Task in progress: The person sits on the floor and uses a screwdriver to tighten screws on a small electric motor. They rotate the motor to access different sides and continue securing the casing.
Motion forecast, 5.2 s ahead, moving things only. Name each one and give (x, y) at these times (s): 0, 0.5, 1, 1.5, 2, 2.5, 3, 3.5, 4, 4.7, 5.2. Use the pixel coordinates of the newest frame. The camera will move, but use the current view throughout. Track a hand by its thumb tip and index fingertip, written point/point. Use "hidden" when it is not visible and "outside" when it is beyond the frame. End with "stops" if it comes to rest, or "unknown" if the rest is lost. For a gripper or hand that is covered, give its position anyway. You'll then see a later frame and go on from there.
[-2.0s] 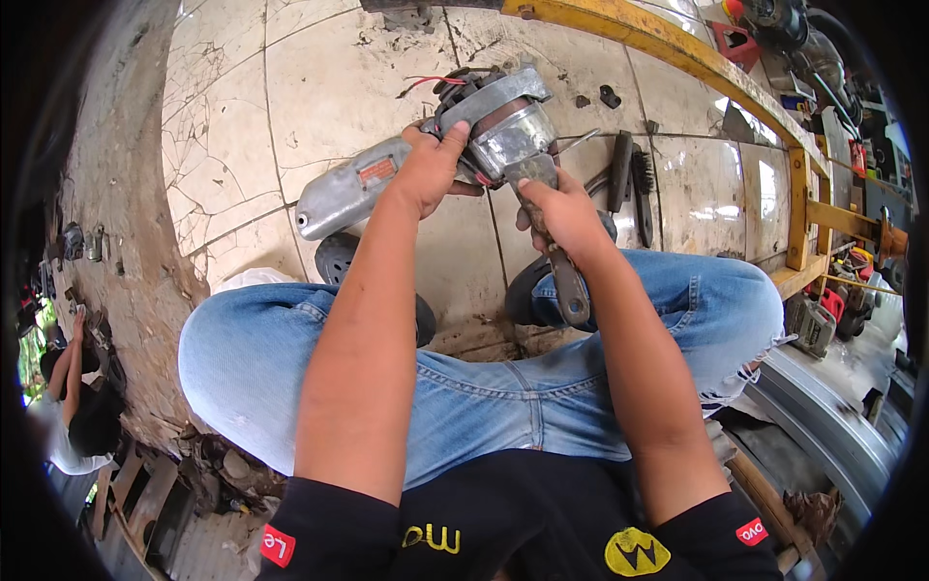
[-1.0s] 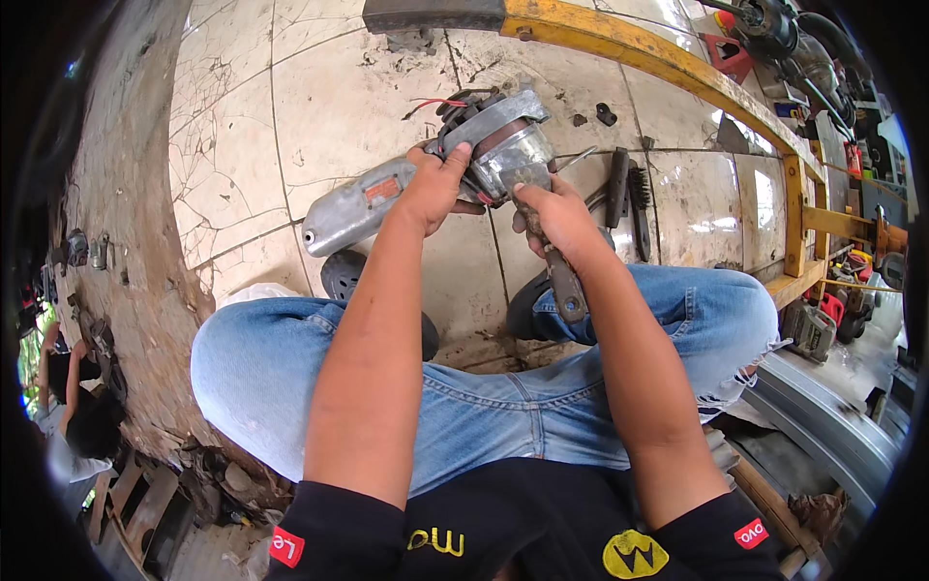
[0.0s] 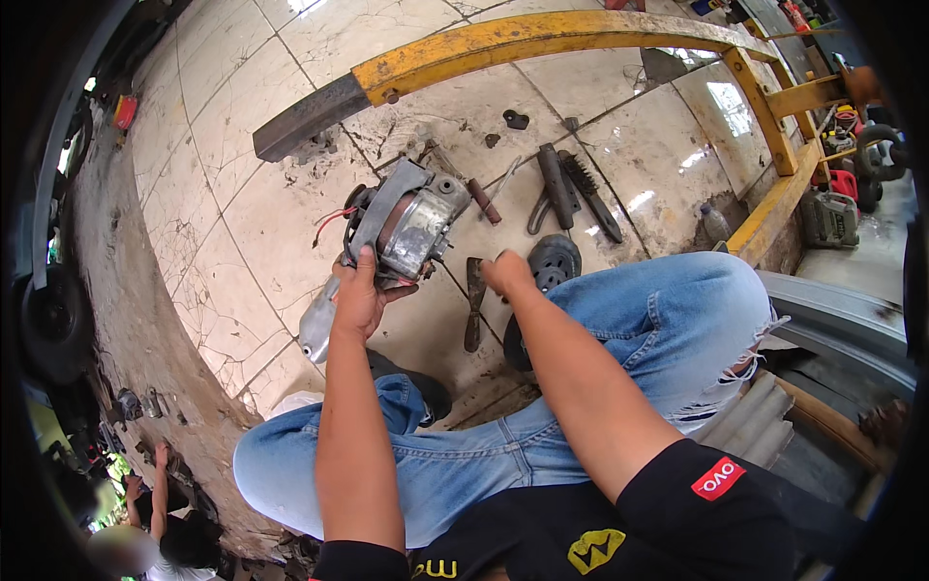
small grey electric motor with red wires: (405, 224) (408, 231) (411, 215) (411, 213) (410, 213) (414, 208) (409, 215) (410, 221) (409, 226) (418, 207) (407, 211)
thin metal screwdriver: (502, 180) (501, 182) (450, 192) (427, 223) (448, 180) (457, 186) (533, 171) (497, 279) stops
dark wire brush: (589, 193) (589, 193) (589, 193) (589, 193) (589, 193) (589, 193) (589, 193) (589, 193) (579, 177) (443, 194) (378, 226)
left hand: (367, 241)/(368, 242) (370, 253)/(366, 253) (376, 228)/(369, 237) (381, 227)/(373, 233) (374, 232)/(371, 234) (379, 226)/(375, 230) (370, 234)/(366, 237) (361, 245)/(366, 248) (361, 252)/(365, 252) (379, 229)/(381, 224) (374, 227)/(381, 225)
right hand: (488, 264)/(497, 266) (493, 195)/(508, 197) (439, 201)/(445, 211) (413, 224)/(422, 231) (429, 190)/(438, 191) (439, 193)/(445, 196) (512, 168)/(520, 193) (561, 215)/(584, 207) (589, 204)/(607, 197) (490, 205)/(501, 164) (423, 235)/(437, 185)

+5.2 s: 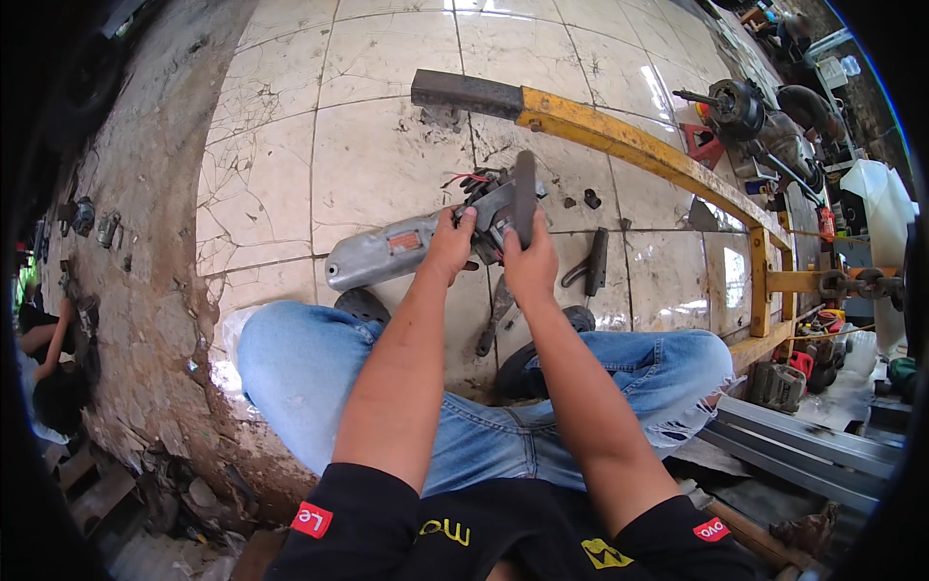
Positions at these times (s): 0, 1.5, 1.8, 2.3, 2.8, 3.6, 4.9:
dark wire brush: (524, 199) (579, 212) (573, 214) (570, 208) (563, 207) (555, 227) (600, 215)
right hand: (509, 233)/(539, 205) (563, 241)/(575, 223) (559, 245)/(573, 227) (555, 239)/(569, 216) (558, 233)/(573, 206) (549, 262)/(547, 222) (571, 253)/(587, 222)

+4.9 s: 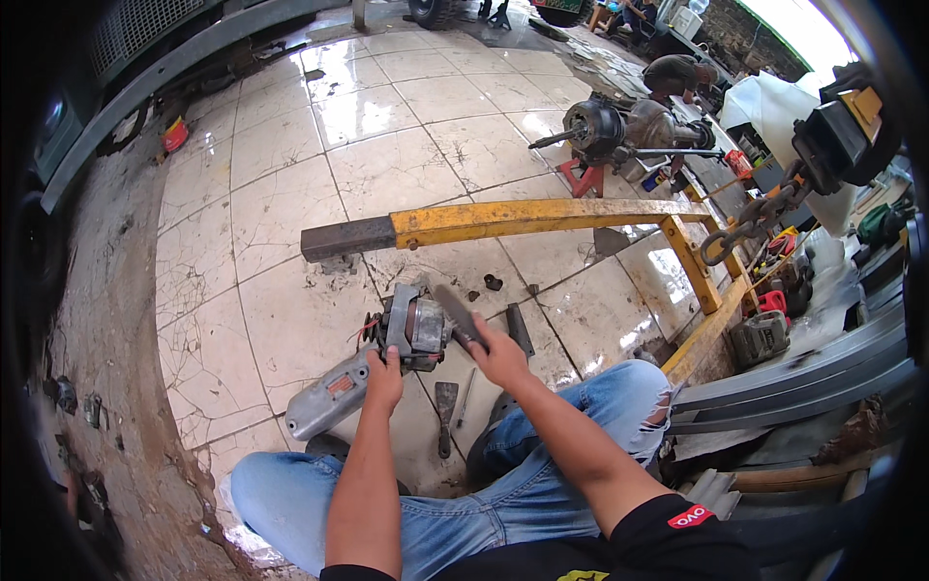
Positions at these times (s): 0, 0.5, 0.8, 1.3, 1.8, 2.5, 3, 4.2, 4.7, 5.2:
thin metal screwdriver: (466, 399) (466, 399) (464, 397) (460, 398) (466, 356) (438, 368) (433, 373) (481, 349) (469, 345) (463, 339)
dark wire brush: (460, 317) (514, 323) (462, 356) stops
right hand: (481, 344)/(485, 311) (500, 355)/(507, 329) (450, 405)/(463, 409) (452, 406)/(461, 409) (450, 347)/(446, 343) (435, 349)/(432, 337) (430, 354)/(425, 343) (470, 346)/(463, 343) (455, 340)/(448, 335) (445, 336)/(444, 341)

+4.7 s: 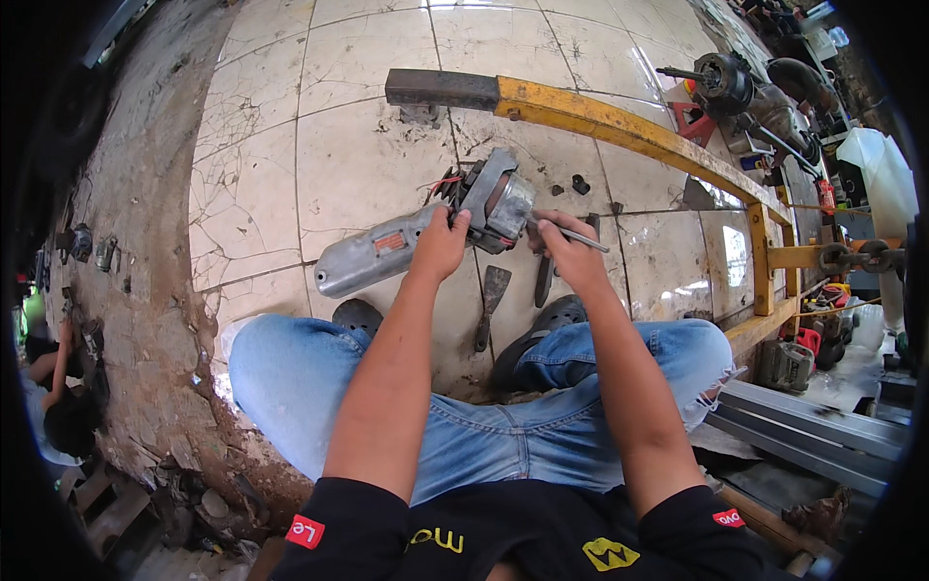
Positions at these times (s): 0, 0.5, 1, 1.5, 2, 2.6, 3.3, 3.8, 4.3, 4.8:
thin metal screwdriver: (575, 235) (563, 229) (574, 222) (529, 182) (553, 147) (550, 161) (531, 171) (581, 158) (520, 186) (594, 201)
left hand: (466, 209)/(452, 214) (460, 211)/(446, 217) (458, 212)/(446, 219) (456, 214)/(452, 218) (455, 219)/(449, 221) (454, 218)/(450, 219) (449, 218)/(446, 216) (449, 215)/(445, 214) (443, 217)/(437, 215) (441, 217)/(432, 220)
right hand: (543, 227)/(534, 219) (534, 219)/(529, 225) (544, 220)/(547, 230) (504, 185)/(505, 196) (514, 157)/(517, 170) (518, 166)/(521, 180) (524, 161)/(526, 179) (547, 151)/(550, 160) (508, 184)/(509, 200) (569, 190)/(562, 215)

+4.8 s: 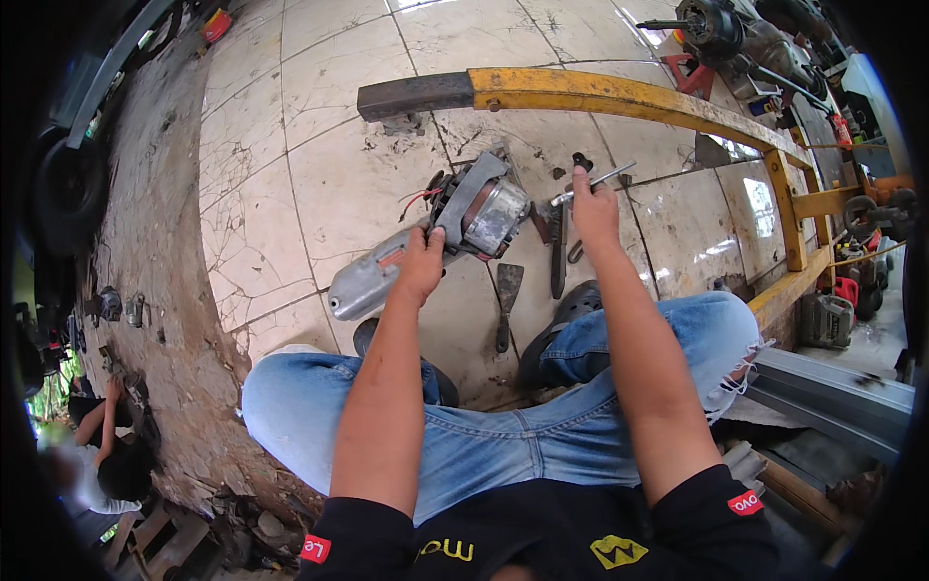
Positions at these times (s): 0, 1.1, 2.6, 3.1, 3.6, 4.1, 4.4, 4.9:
small grey electric motor with red wires: (479, 206) (466, 209) (467, 248) (465, 239) (467, 233) (466, 248) (470, 246) (471, 241)
flat metal scraper: (505, 304) (505, 304) (505, 304) (505, 304) (505, 304) (505, 304) (512, 306) (545, 281)
thin metal screwdriver: (594, 183) (529, 299) stops
left hand: (440, 226)/(434, 229) (425, 189)/(406, 188) (433, 225)/(419, 223) (433, 229)/(403, 229) (439, 234)/(393, 214) (439, 260)/(413, 235) (448, 257)/(419, 220) (468, 236)/(424, 214)
right hand: (566, 176)/(565, 202) (474, 224)/(495, 165) (515, 248)/(523, 240) (519, 218)/(510, 229) (547, 225)/(542, 224) (543, 280)/(541, 281) (492, 326)/(503, 323) (557, 294)/(559, 294)

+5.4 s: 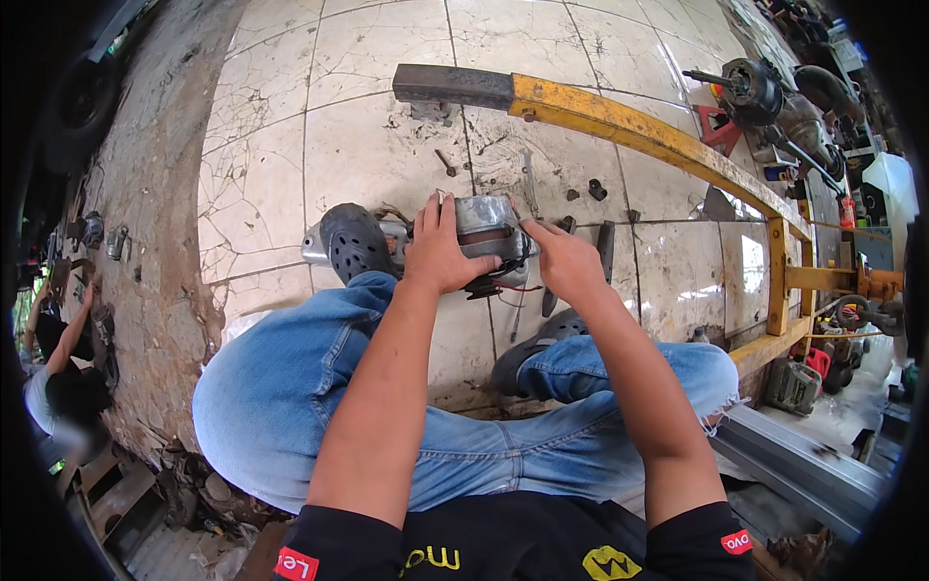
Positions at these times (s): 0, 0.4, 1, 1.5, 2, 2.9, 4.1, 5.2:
flat metal scraper: (528, 238) (514, 232) (511, 219) (509, 216) (507, 215) (508, 208) (530, 214) (519, 205)
left hand: (483, 262)/(441, 188) (467, 295)/(443, 200) (452, 291)/(443, 200) (451, 291)/(443, 199) (455, 290)/(445, 197) (454, 290)/(445, 198) (475, 288)/(446, 195) (481, 288)/(438, 196)
right hand: (549, 253)/(527, 222) (542, 262)/(517, 230) (541, 256)/(517, 227) (534, 253)/(512, 224) (533, 249)/(514, 220) (531, 244)/(511, 216) (532, 235)/(532, 206) (518, 244)/(509, 214)

